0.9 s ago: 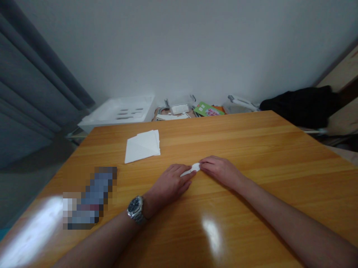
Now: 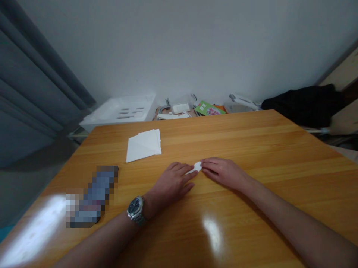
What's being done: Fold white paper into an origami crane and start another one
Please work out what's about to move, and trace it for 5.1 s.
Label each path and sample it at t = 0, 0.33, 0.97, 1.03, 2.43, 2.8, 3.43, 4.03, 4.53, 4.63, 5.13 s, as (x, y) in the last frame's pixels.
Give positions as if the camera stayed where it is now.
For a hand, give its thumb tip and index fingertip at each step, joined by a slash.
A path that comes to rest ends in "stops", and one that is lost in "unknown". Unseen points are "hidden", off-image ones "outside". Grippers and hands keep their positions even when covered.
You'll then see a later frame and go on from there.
left hand: (194, 185)/(199, 174) (194, 187)/(199, 174) (195, 187)/(198, 174) (195, 187)/(198, 174) (196, 186)/(199, 174) (195, 187)/(199, 175) (195, 184)/(197, 175) (192, 178)/(192, 175) (193, 179)/(193, 176) (193, 177)/(192, 176) (190, 175)/(194, 170)
right hand: (205, 171)/(199, 167) (200, 181)/(194, 166) (206, 175)/(200, 160) (205, 175)/(199, 161) (201, 186)/(193, 165) (203, 179)/(197, 162) (203, 176)/(197, 162) (202, 177)/(197, 175) (201, 175)/(198, 175) (201, 175)/(198, 175) (202, 169)/(200, 169)

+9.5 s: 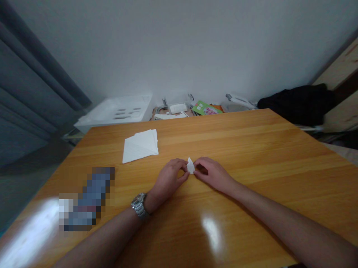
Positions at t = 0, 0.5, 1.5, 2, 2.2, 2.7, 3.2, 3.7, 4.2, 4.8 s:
left hand: (188, 173)/(188, 172) (187, 172)/(189, 170) (187, 174)/(189, 167) (185, 174)/(189, 170) (185, 174)/(190, 171) (186, 176)/(190, 173) (190, 184)/(194, 174) (192, 188)/(195, 173) stops
right hand: (196, 172)/(194, 170) (195, 172)/(192, 169) (197, 174)/(191, 171) (200, 170)/(196, 169) (198, 170)/(196, 170) (199, 171)/(198, 172) (202, 168)/(199, 169) (200, 168)/(197, 167) (196, 181)/(191, 168) (197, 186)/(190, 166)

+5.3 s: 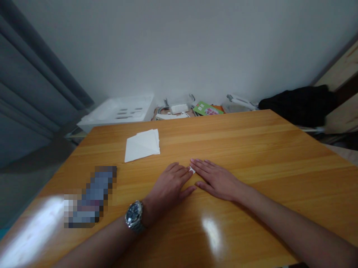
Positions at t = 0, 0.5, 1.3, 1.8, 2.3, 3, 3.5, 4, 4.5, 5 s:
left hand: (197, 187)/(195, 174) (195, 187)/(195, 175) (192, 180)/(194, 173) (189, 176)/(190, 173) (188, 175)/(189, 171) (188, 174)/(189, 172) (189, 172)/(188, 173) (189, 173)/(189, 172) (190, 174)/(189, 174) (190, 174)/(189, 176)

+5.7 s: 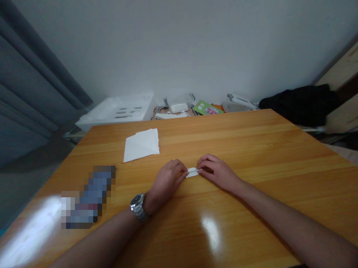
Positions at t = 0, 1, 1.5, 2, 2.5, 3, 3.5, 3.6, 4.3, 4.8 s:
left hand: (188, 173)/(187, 174) (187, 172)/(189, 170) (184, 171)/(187, 171) (186, 172)/(188, 172) (189, 174)/(191, 173) (188, 172)/(189, 172) (188, 173)/(190, 173) (188, 173)/(190, 174) (192, 181)/(196, 176) (196, 190)/(200, 176)

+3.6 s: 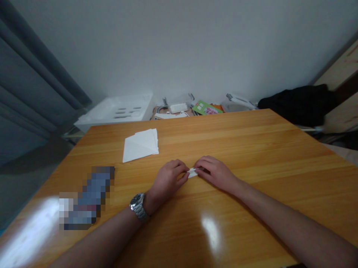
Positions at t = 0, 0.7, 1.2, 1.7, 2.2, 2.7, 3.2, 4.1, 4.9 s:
left hand: (188, 174)/(189, 174) (192, 181)/(196, 176) (196, 190)/(199, 176) (197, 194)/(202, 177) (199, 195)/(203, 177) (199, 196)/(203, 174) (196, 195)/(201, 176) (190, 175)/(193, 170) (190, 175)/(190, 166)
right hand: (196, 171)/(196, 171) (198, 172)/(196, 173) (203, 175)/(195, 169) (204, 180)/(196, 165) (202, 174)/(195, 161) (202, 171)/(195, 160) (204, 170)/(195, 162) (199, 170)/(194, 164) (196, 172)/(192, 166)

